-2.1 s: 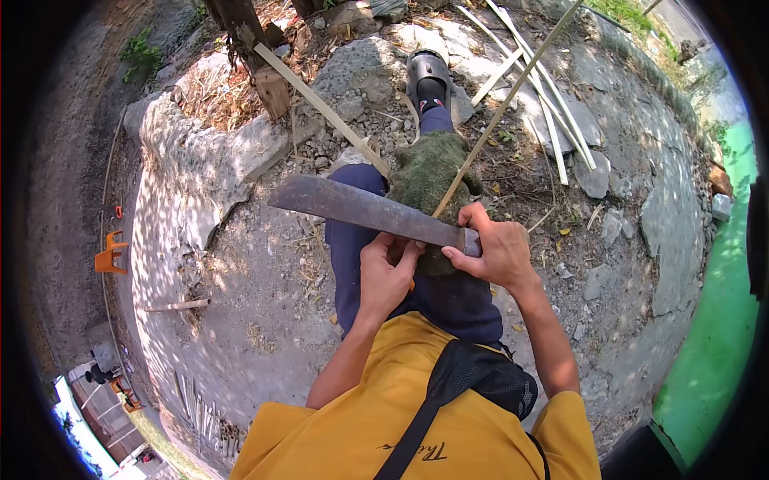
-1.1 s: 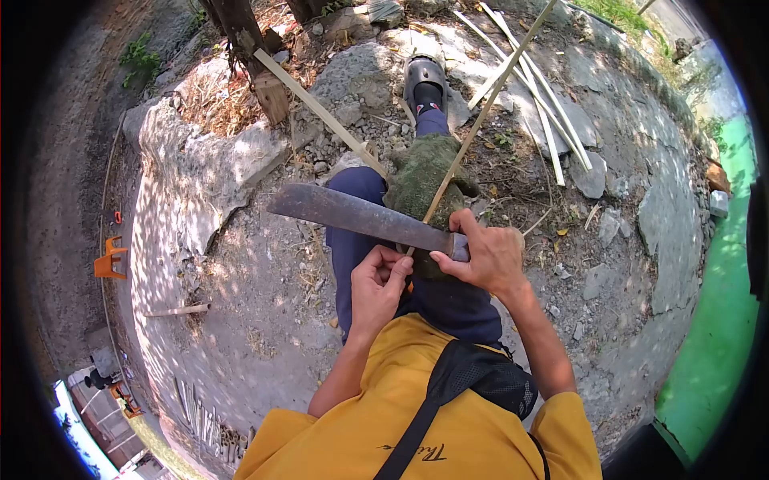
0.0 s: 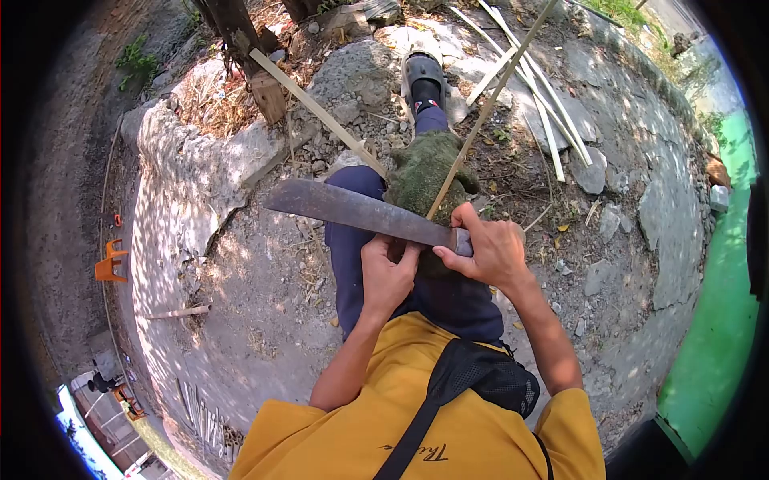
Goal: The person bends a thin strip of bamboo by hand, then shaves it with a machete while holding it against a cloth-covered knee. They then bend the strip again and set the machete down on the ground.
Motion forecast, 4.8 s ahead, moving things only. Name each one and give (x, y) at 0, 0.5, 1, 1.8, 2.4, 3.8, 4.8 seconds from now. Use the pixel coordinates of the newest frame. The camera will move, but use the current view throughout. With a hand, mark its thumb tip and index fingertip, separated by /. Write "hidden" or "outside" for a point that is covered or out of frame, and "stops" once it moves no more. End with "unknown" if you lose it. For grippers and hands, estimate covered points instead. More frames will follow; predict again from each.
machete: (376, 216) (374, 216) (375, 207) (383, 200) (377, 210) (385, 197) (376, 193)
thin flexible bamboo strip: (475, 130) (469, 132) (465, 150) (477, 141) (483, 127) (466, 168) (481, 133)
left hand: (418, 233)/(419, 229) (411, 244)/(410, 246) (395, 282)/(392, 288) (413, 253)/(411, 251) (418, 239)/(414, 237) (396, 276)/(401, 292) (422, 219)/(428, 234)
right hand: (435, 249)/(463, 221) (430, 250)/(459, 223) (430, 247)/(460, 222) (439, 243)/(467, 218) (433, 248)/(464, 222) (439, 242)/(467, 221) (432, 233)/(465, 206)

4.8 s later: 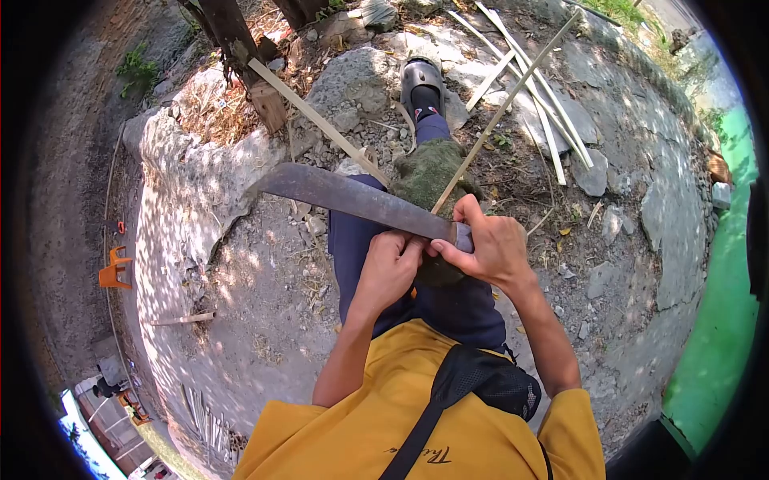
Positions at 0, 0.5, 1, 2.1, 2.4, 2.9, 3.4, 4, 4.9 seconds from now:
machete: (376, 205) (381, 187) (376, 204) (375, 190) (381, 183) (379, 196) (374, 206) (380, 192) (382, 199)
thin flexible bamboo strip: (479, 143) (471, 143) (486, 143) (463, 145) (468, 164) (469, 163) (460, 169) (467, 169) (468, 169)
left hand: (421, 230)/(428, 245) (414, 254)/(418, 277) (425, 238)/(428, 261) (410, 260)/(411, 280) (408, 261)/(408, 283) (405, 271)/(405, 291) (396, 286)/(395, 304) (403, 265)/(402, 288) (410, 265)/(407, 285)

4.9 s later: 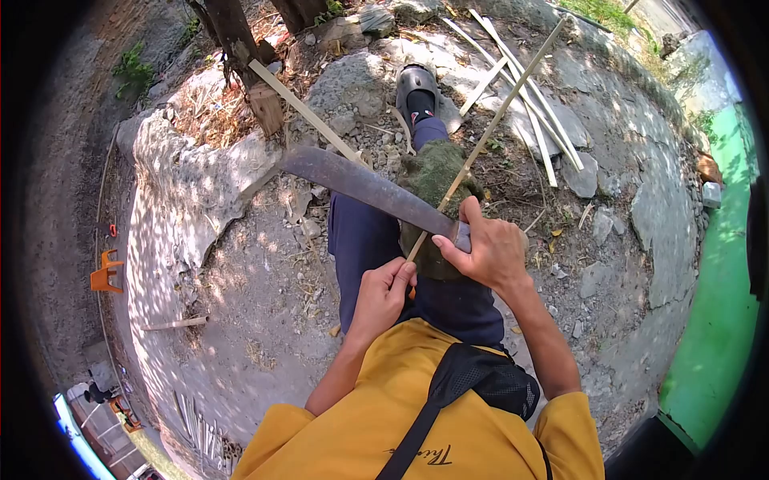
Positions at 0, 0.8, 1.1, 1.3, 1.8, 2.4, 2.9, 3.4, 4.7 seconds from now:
machete: (384, 194) (391, 186) (389, 190) (393, 182) (397, 186) (395, 180) (421, 157) (541, 174) (506, 243)
thin flexible bamboo strip: (466, 167) (452, 199) (425, 231) (427, 230) (430, 238) (382, 299) (305, 343) (263, 287) (394, 231)
left hand: (412, 260)/(408, 279) (387, 297)/(383, 315) (363, 323)/(360, 339) (365, 326)/(365, 334) (425, 249)/(423, 275) (371, 316)/(361, 341) (298, 356)/(291, 374) (279, 253)/(285, 273) (355, 256)/(356, 250)
right hand: (435, 235)/(469, 217) (441, 229)/(475, 208) (440, 232)/(473, 212) (443, 230)/(475, 214) (449, 229)/(481, 210) (445, 228)/(479, 212) (464, 217)/(494, 207) (541, 208)/(539, 215) (561, 203)/(598, 169)

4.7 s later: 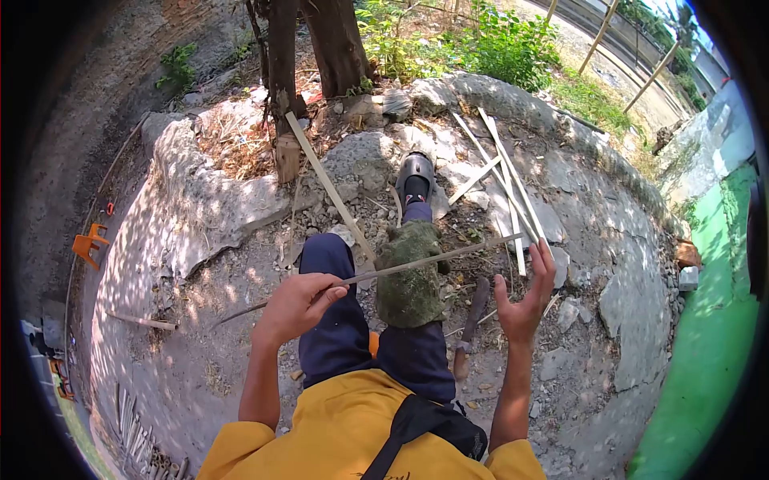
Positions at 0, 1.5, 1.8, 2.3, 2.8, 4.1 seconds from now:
thin flexible bamboo strip: (373, 275) (383, 113) (407, 105) (401, 94) (361, 47) (433, 7)
left hand: (339, 286)/(340, 284) (244, 228)/(248, 228) (272, 228)/(289, 231) (286, 238)/(293, 230) (306, 218)/(318, 229) (343, 246)/(350, 260)
right hand: (508, 271)/(539, 244) (567, 272)/(563, 273) (563, 268)/(556, 267) (553, 276)/(544, 271) (471, 285)/(464, 280) (517, 276)/(520, 265)

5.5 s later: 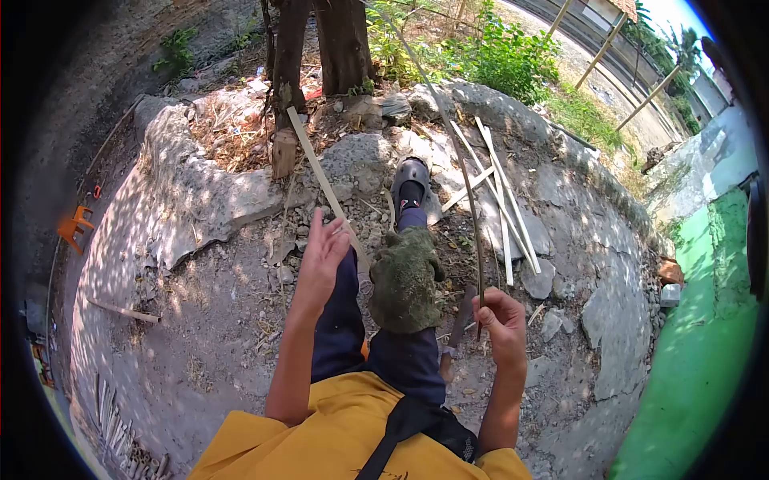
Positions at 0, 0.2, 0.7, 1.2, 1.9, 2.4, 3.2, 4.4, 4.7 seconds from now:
thin flexible bamboo strip: (447, 120) (516, 112) (565, 161) (608, 228) (394, 149) (241, 185) hidden hidden hidden
left hand: (341, 229)/(323, 206) (248, 237)/(243, 224) (285, 282)/(286, 272) (288, 274)/(289, 262) (312, 268)/(333, 245) (254, 301)/(251, 278) (269, 331)/(268, 324) (398, 338)/(396, 286) (209, 238)/(190, 205)
right hand: (475, 308)/(476, 302) (514, 304)/(514, 301) (541, 259)/(539, 251) (579, 249)/(579, 238) (354, 311)/(353, 304) (336, 314)/(335, 302) (464, 357)/(467, 350) (481, 320)/(496, 304) (444, 293)/(484, 251)

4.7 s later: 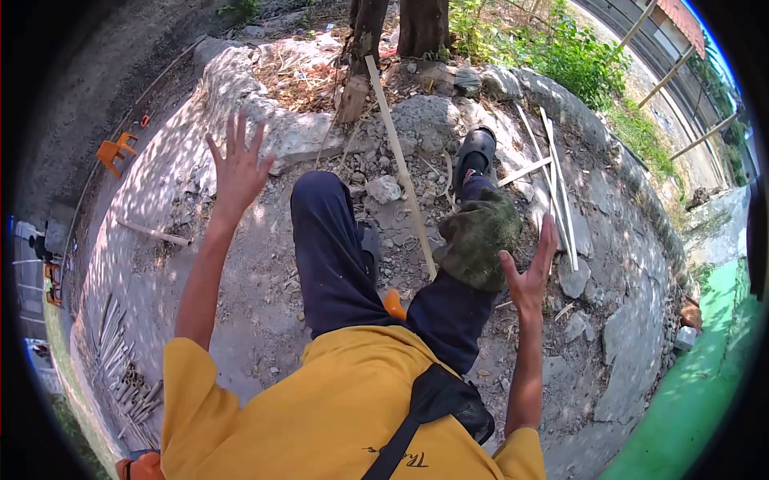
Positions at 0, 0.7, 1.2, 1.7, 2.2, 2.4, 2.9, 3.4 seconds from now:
dark green cloth: (479, 239) (621, 173) (495, 186) (471, 211) stops
left hand: (273, 151)/(262, 114) (327, 219)/(315, 178) (333, 196)/(329, 171) (338, 192)/(338, 169) (343, 188)/(341, 169) (349, 177)/(349, 158) (338, 187)/(320, 172) (154, 261)/(150, 281)
right hand: (501, 246)/(546, 212) (660, 119)/(656, 128) (529, 160)/(528, 148) (512, 274)/(517, 268) (523, 235)/(524, 230) (522, 171)/(521, 166) (538, 202)/(527, 184) (549, 74)/(537, 88)

